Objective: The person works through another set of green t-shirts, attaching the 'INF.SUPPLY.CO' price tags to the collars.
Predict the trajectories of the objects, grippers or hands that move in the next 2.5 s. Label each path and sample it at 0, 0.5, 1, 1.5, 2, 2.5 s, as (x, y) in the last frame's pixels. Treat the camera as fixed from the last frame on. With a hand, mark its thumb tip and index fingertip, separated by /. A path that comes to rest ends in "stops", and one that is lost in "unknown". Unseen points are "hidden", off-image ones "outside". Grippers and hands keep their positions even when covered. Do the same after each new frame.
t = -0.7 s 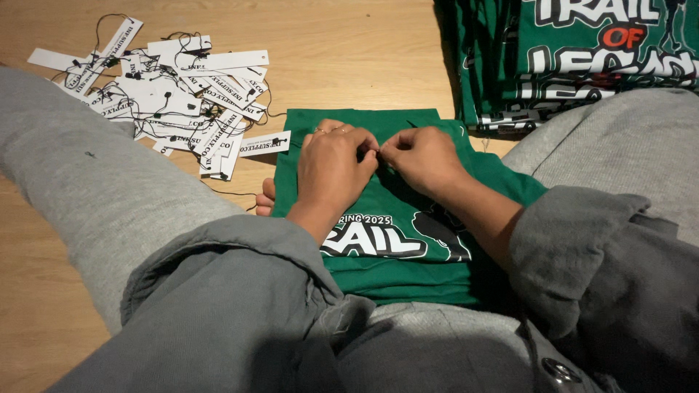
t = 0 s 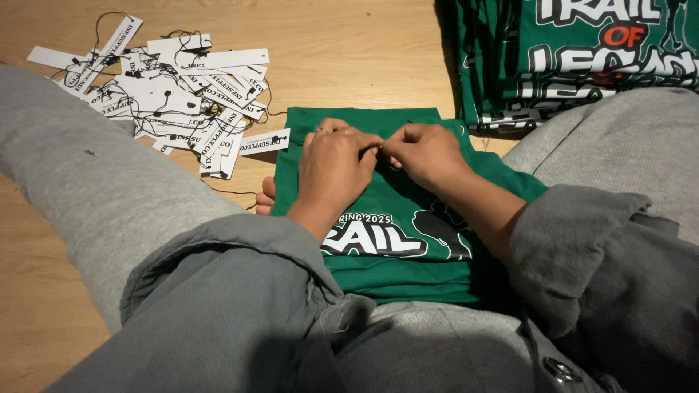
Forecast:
white price tag with black string: (264, 142) (265, 142) (266, 142) (265, 142) (280, 143) (293, 150)
left hand: (371, 152)/(379, 146) (370, 153)/(374, 149) (370, 152)/(374, 148) (370, 151)/(371, 151) (369, 150)/(370, 148) (350, 149)/(354, 134)
right hand: (386, 149)/(389, 155) (389, 149)/(390, 159) (384, 152)/(388, 156) (391, 143)/(396, 150) (435, 107)/(428, 109) (393, 138)/(395, 143)

